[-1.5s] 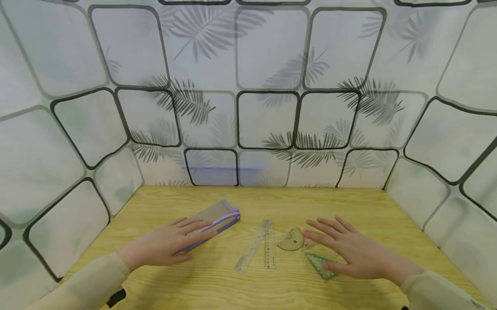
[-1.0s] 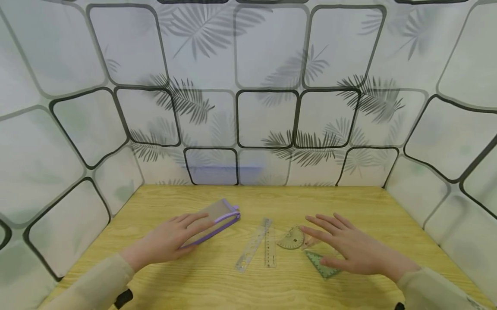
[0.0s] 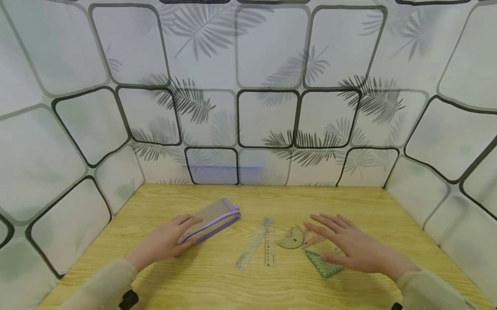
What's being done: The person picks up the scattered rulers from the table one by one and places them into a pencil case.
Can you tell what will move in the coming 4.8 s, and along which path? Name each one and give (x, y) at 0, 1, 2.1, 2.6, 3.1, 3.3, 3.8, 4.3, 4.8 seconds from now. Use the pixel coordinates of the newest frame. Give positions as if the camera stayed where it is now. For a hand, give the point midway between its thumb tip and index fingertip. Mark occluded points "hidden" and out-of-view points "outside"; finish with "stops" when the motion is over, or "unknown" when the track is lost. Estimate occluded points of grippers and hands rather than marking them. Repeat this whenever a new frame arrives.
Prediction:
purple mesh pencil case: (208, 221) (208, 221) (208, 222) (207, 223) (205, 227) (203, 230) (197, 236) stops
left hand: (200, 229) (199, 233) (197, 233) (195, 235) (191, 238) (188, 239) (184, 249) (185, 253) (184, 253)
right hand: (312, 238) (309, 240) (308, 242) (306, 242) (306, 244) (306, 244) (303, 243) (300, 234) (300, 231)

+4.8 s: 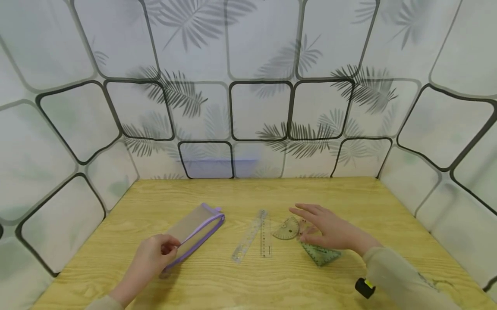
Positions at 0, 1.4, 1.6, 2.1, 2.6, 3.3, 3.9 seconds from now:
purple mesh pencil case: (193, 235) (194, 241) (193, 242) (193, 244) (194, 244) stops
left hand: (180, 248) (186, 249) (186, 249) (187, 249) (188, 248) (190, 252) (192, 254)

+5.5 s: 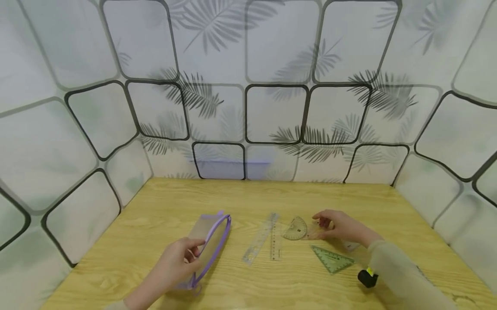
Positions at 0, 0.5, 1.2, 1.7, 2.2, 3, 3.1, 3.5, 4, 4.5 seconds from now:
clear pink triangle ruler: (318, 231) (320, 232) (322, 231) (317, 228) (306, 228) (286, 230) (281, 230) (269, 228) (259, 231) (251, 235)
right hand: (315, 226) (319, 225) (321, 223) (314, 216) (305, 217) (284, 221) (281, 221) (269, 220) (258, 220) (249, 223)

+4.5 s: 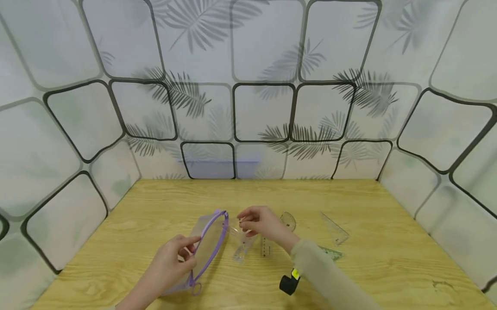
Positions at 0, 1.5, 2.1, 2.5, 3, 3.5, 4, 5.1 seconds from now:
clear pink triangle ruler: (241, 233) (218, 237) (215, 239) (214, 240) (212, 241) (211, 242) (212, 243) (211, 246)
right hand: (239, 221) (221, 226) (222, 229) (223, 228) (226, 227) (234, 227) (248, 229) (288, 234)

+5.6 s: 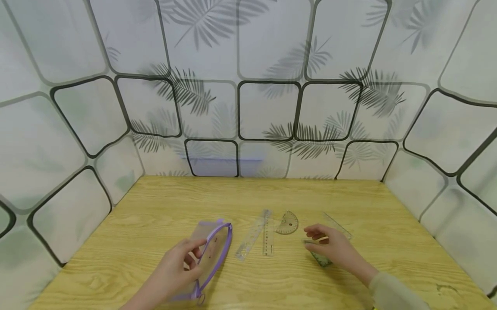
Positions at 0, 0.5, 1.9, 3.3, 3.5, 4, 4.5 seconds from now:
right hand: (304, 236) (312, 242) (314, 254) (316, 254) (316, 255) (315, 252) (312, 247)

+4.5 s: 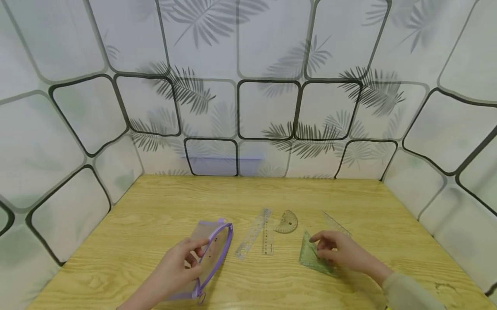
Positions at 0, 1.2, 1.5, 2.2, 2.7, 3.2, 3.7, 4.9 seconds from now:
green triangle ruler: (312, 257) (282, 246) (272, 245) (254, 243) (246, 244) (238, 245) (229, 245) (221, 244)
right hand: (311, 246) (284, 238) (275, 236) (257, 233) (248, 233) (241, 236) (233, 237) (225, 235)

